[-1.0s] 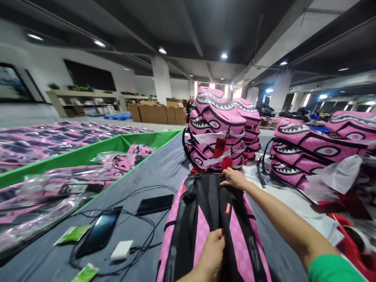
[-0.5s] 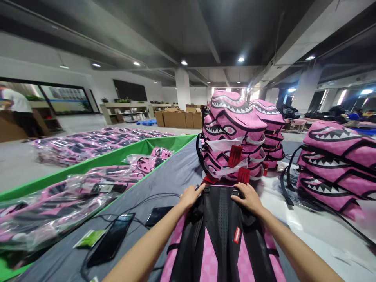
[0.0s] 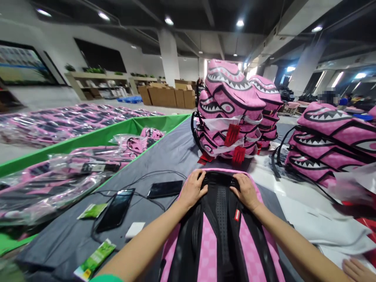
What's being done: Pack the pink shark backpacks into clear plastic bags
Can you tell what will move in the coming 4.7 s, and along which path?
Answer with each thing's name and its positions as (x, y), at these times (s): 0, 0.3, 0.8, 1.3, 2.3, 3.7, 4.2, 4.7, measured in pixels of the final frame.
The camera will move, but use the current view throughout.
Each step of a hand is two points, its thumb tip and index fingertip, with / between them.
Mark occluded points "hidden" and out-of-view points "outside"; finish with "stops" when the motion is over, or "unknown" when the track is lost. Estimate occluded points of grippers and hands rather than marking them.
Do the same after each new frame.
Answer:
pink shark backpack: (220, 231) (222, 240) (220, 220) (219, 211) (215, 216) (224, 229) (224, 207) (223, 206)
left hand: (204, 185)/(207, 174) (207, 192)/(208, 187) (233, 195)/(224, 180) (225, 189)/(222, 177) (221, 245)/(220, 246) (232, 211)/(234, 193) (229, 213)/(233, 194) (229, 213)/(233, 194)
right hand: (231, 186)/(231, 178) (230, 192)/(229, 185) (225, 176)/(230, 174) unknown

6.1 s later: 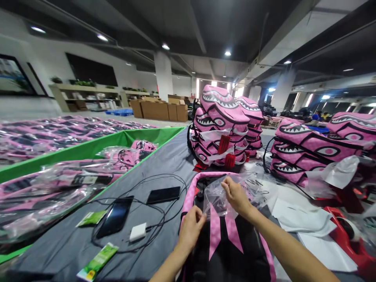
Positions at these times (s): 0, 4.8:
clear plastic bag: (229, 196) (219, 220)
right hand: (221, 184)/(221, 190) (282, 272)/(271, 257)

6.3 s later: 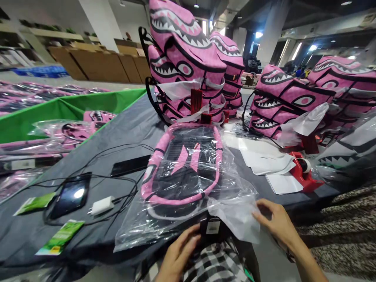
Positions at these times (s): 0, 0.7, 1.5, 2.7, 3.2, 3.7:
clear plastic bag: (185, 182) (185, 182) (185, 182) (188, 180) (193, 159) (192, 165)
left hand: (192, 234)/(196, 231) (212, 222)/(210, 217) (222, 233)/(222, 237) (222, 198)/(231, 190) (233, 160)/(233, 157) (213, 208)/(227, 198)
right hand: (252, 212)/(253, 209) (244, 229)/(235, 229) (234, 252)/(232, 254) (254, 179)/(246, 178) (240, 204)/(238, 199) (251, 223)/(251, 220)

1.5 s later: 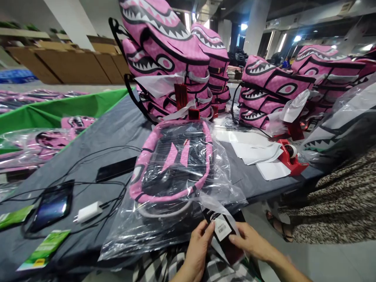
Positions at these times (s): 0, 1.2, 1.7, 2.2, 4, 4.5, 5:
clear plastic bag: (175, 180) (179, 176) (183, 155) (183, 161) (198, 174) (194, 178) (189, 182)
left hand: (215, 221)/(216, 226) (213, 189)/(222, 181) (223, 152)/(224, 150) (206, 200)/(219, 189) (125, 237)/(134, 244) unknown
right hand: (227, 237)/(226, 240) (240, 166)/(234, 167) (230, 193)/(229, 189) (243, 209)/(242, 206) unknown

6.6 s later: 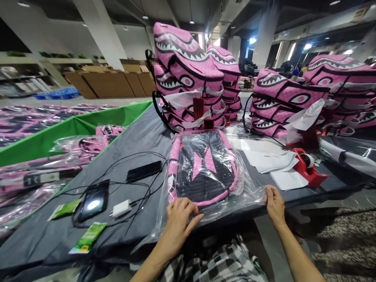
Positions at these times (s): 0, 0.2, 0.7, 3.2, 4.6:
clear plastic bag: (204, 179) (204, 179) (206, 176) (203, 174) (206, 170)
left hand: (201, 213)/(196, 215) (200, 212)/(196, 216) (199, 205)/(196, 211) (196, 198)/(193, 205) (179, 198)/(178, 203)
right hand: (268, 188)/(264, 189) (269, 188)/(264, 189) (268, 189)/(264, 190) (305, 175)/(314, 188) (220, 207)/(224, 195)

